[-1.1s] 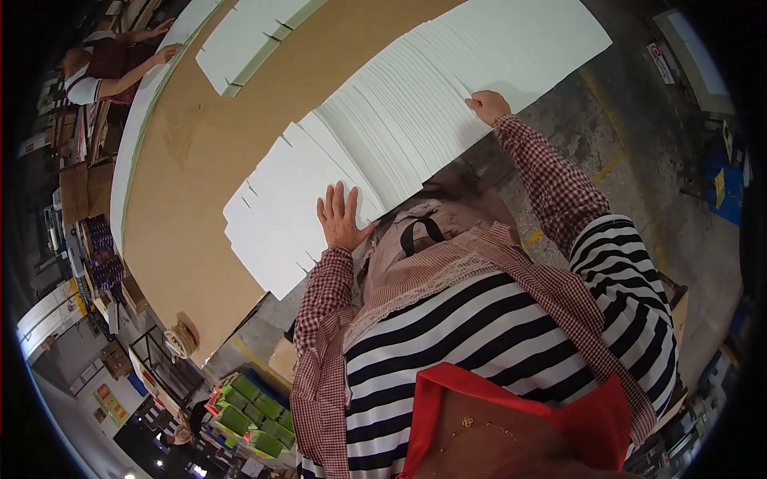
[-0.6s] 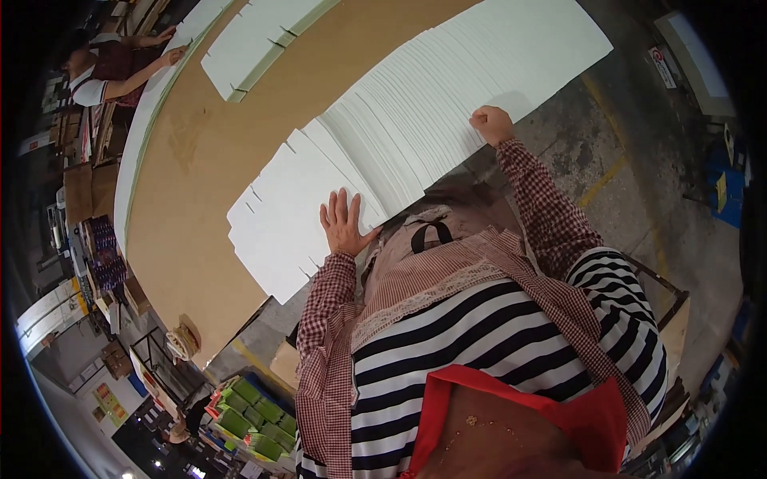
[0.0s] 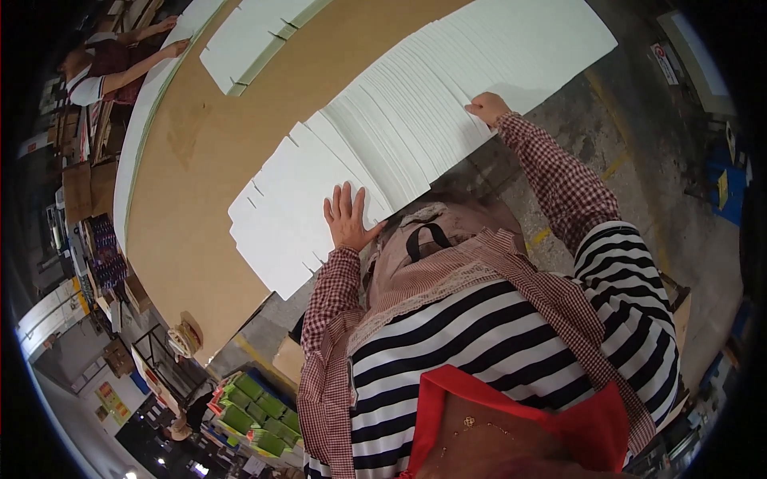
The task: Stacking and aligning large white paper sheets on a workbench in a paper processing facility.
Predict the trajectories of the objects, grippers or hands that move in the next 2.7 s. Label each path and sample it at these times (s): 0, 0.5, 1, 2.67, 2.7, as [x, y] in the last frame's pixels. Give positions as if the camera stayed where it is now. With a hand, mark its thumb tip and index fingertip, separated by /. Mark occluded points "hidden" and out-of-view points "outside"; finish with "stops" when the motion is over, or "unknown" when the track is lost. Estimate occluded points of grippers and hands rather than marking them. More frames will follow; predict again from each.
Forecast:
right hand: [466, 108]/[481, 116] [475, 107]/[483, 109] [463, 102]/[479, 109] [516, 141]/[493, 135] [523, 142]/[498, 137]

